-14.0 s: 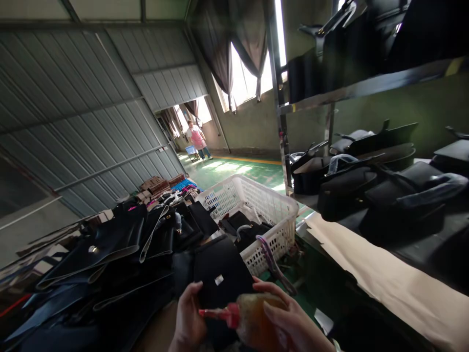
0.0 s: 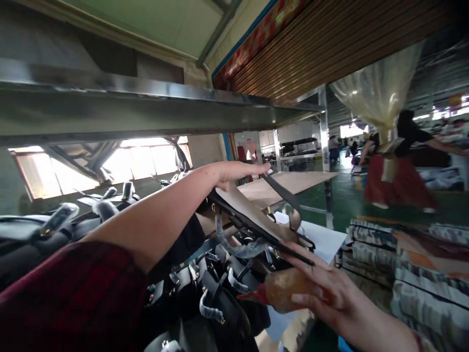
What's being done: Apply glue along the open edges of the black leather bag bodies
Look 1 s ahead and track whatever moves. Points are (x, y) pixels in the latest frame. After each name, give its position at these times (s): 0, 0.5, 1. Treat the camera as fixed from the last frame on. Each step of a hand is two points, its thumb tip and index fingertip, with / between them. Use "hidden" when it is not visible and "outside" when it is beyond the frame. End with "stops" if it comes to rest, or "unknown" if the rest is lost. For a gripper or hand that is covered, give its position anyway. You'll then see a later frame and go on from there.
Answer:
glue bottle with red nozzle: (287, 289) (240, 206) (227, 197)
black leather bag with metal clasp: (253, 217) (224, 174) (207, 187)
right hand: (295, 289)/(279, 254) (241, 197)/(233, 184) (232, 185)/(227, 184)

